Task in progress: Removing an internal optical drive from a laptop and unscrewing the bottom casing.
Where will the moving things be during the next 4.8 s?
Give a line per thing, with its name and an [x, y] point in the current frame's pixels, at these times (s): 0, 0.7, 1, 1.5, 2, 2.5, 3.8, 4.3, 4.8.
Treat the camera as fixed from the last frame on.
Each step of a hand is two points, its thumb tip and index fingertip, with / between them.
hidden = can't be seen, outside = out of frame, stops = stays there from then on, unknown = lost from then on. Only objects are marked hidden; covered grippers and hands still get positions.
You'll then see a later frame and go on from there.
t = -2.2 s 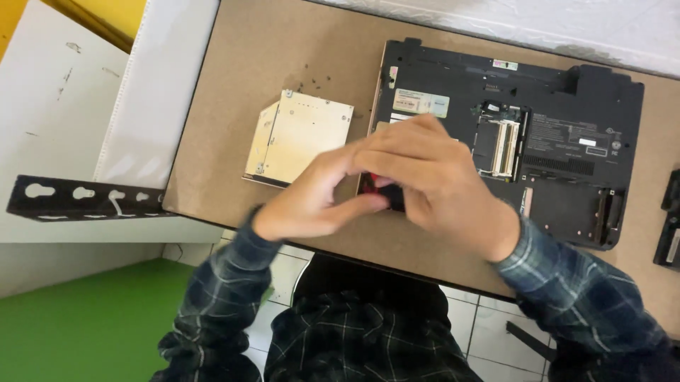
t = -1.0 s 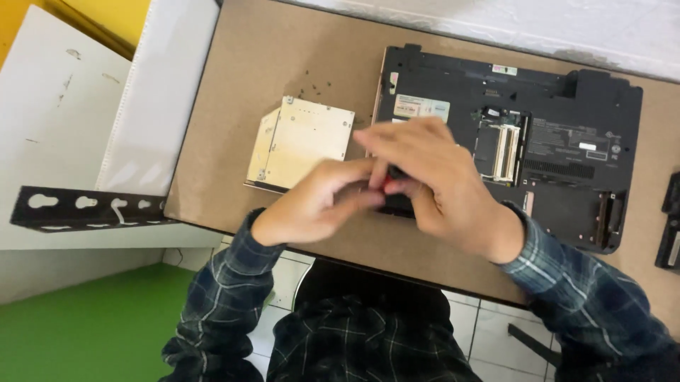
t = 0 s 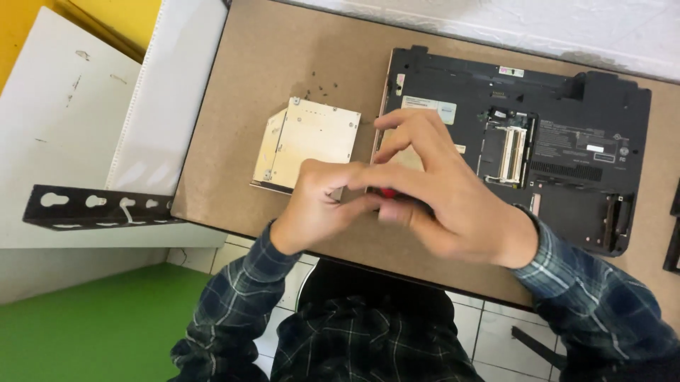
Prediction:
red and black screwdriver: [388, 193] [381, 203] [383, 203] [389, 200] [363, 168] [312, 140] [304, 127] [228, 116] [240, 101]
silver optical drive: [307, 145] [307, 145] [307, 145] [307, 145] [307, 145] [307, 145] [312, 149] [255, 130] [252, 139]
left hand: [389, 196]/[388, 192] [404, 234]/[395, 205] [399, 211]/[375, 212] [395, 218]/[388, 198] [385, 192]/[372, 172] [342, 154]/[324, 134] [353, 174]/[293, 98] [273, 154]/[229, 84] [280, 113]/[221, 56]
right hand: [382, 205]/[350, 184] [404, 186]/[364, 196] [380, 196]/[360, 191] [397, 190]/[356, 178] [432, 172]/[415, 120] [378, 193]/[366, 164] [403, 99]/[394, 85] [470, 150]/[459, 133] [522, 127]/[518, 107]

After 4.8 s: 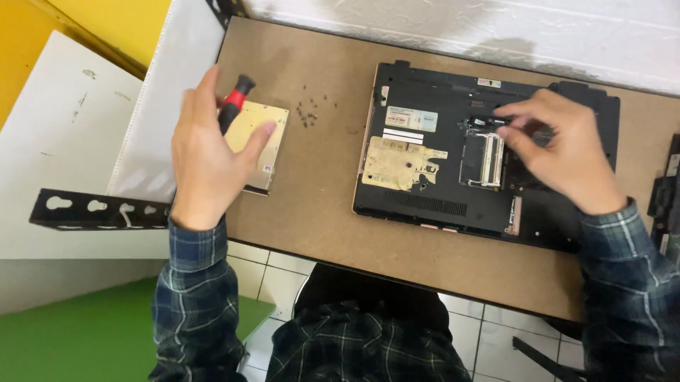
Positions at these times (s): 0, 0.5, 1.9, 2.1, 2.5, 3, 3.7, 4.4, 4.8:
red and black screwdriver: [229, 109] [331, 126] [307, 143] stops
left hand: [270, 121]/[215, 70] [312, 167]/[321, 122] [348, 174]/[380, 124] [352, 170]/[382, 119] [363, 169]/[375, 143] [388, 157]/[372, 141] [382, 152]/[378, 140] [408, 96]/[373, 78] [388, 56]/[377, 42]
right hand: [500, 133]/[495, 114] [580, 130]/[606, 108] [367, 202]/[369, 164] [370, 194]/[366, 175] [385, 187]/[365, 181] [376, 197]/[368, 191] [377, 193]/[353, 186] [378, 197]/[358, 193] [360, 206]/[361, 195]

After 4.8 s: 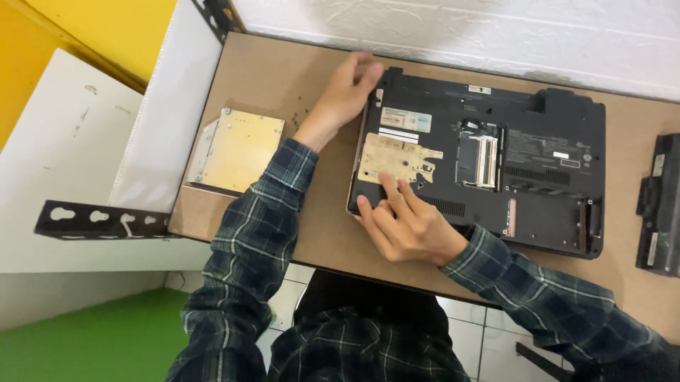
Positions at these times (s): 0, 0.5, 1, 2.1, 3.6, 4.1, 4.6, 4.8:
black laptop: [477, 159] [477, 163] [476, 162] [478, 164] [480, 168] [468, 172] stops
left hand: [381, 67]/[371, 54] [408, 114]/[398, 78] [406, 104]/[387, 80] [403, 112]/[374, 111] [528, 166]/[526, 97] [524, 173]/[508, 111] [486, 148]/[481, 106] [454, 142]/[441, 106]
right hand: [357, 211]/[357, 200] [360, 217]/[360, 207] [377, 209]/[359, 211] [582, 119]/[598, 136] [596, 116]/[611, 123] [581, 117]/[598, 126] [572, 119]/[592, 126] [569, 119]/[589, 126]

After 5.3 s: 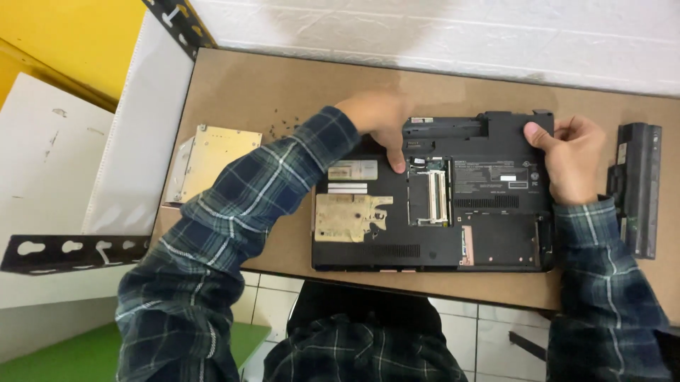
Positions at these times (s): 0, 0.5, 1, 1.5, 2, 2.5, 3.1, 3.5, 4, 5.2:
black laptop: [432, 192] [433, 195] [433, 191] [434, 192] [435, 192] [441, 177] [451, 160] [446, 160] [440, 160] [445, 155]
left hand: [401, 173]/[400, 125] [383, 175]/[368, 133] [361, 193]/[360, 115] [358, 195]/[351, 130] [337, 144]/[334, 99] [343, 146]/[327, 87] [314, 76]/[317, 49] [301, 79]/[310, 51] [292, 91]/[295, 65] [278, 137]/[265, 129]
right hand: [525, 127]/[542, 134] [526, 129]/[543, 134] [537, 125]/[547, 130] [532, 127]/[547, 130] [532, 124]/[544, 129] [572, 121]/[607, 114] [644, 159]/[647, 112] [636, 162]/[636, 113] [640, 150]/[651, 106] [606, 110]/[618, 85]

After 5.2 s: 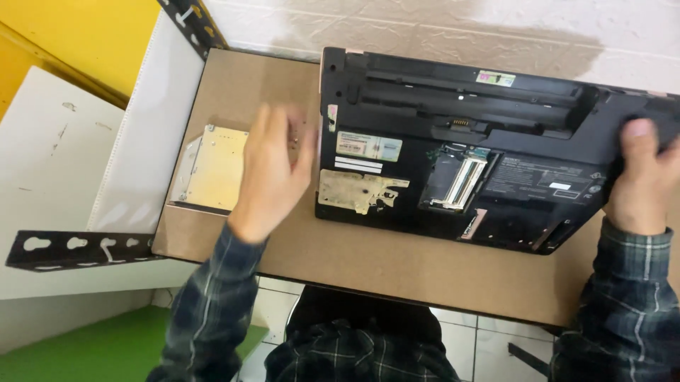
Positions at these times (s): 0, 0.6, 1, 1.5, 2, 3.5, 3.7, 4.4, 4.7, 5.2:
red and black screwdriver: hidden [261, 123] [363, 62] [353, 72] [343, 79] [349, 83] [355, 83] [373, 72] stops
black laptop: [467, 161] [455, 185] [437, 211] [430, 207] [425, 204] [428, 203] [429, 208] [444, 194] stops
left hand: [309, 132]/[296, 124] [263, 106]/[261, 111] [360, 49]/[358, 39] [352, 70]/[354, 57] [342, 77]/[343, 64] [351, 86]/[348, 69] [356, 79]/[356, 61] [373, 68]/[372, 55] stops
right hand: [634, 123]/[645, 99] [564, 140]/[573, 137] [522, 147]/[539, 150] [507, 141]/[561, 155] [412, 116]/[415, 110] [356, 296]/[340, 231] [351, 297]/[345, 228] [363, 266]/[355, 208] stops

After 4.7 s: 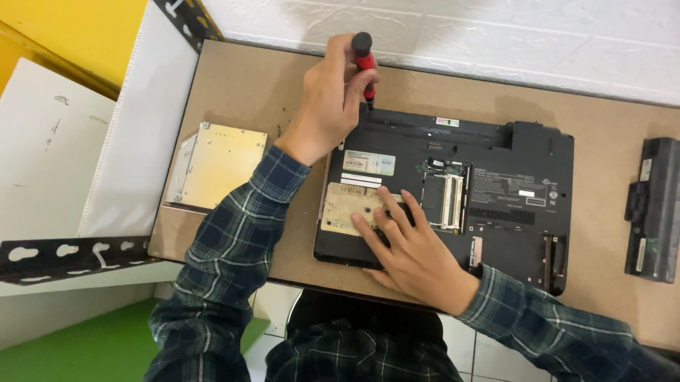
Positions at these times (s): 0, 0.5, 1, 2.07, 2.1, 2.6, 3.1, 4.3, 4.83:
red and black screwdriver: [367, 72] [367, 74] [368, 74] [369, 75] [369, 75] [379, 76] [369, 56] [370, 64] [375, 62]
left hand: [369, 69]/[367, 54] [369, 72]/[368, 57] [371, 72]/[370, 54] [371, 74]/[371, 60] [371, 74]/[371, 60] [384, 79]/[382, 61] [389, 58]/[369, 54] [406, 51]/[366, 55] [377, 56]/[404, 14]
right hand: [362, 275]/[351, 217] [360, 275]/[351, 216] [362, 275]/[352, 216] [360, 275]/[352, 216] [360, 275]/[352, 216] [358, 274]/[352, 214] [365, 88]/[366, 52] [373, 78]/[367, 66] [378, 70]/[370, 85]

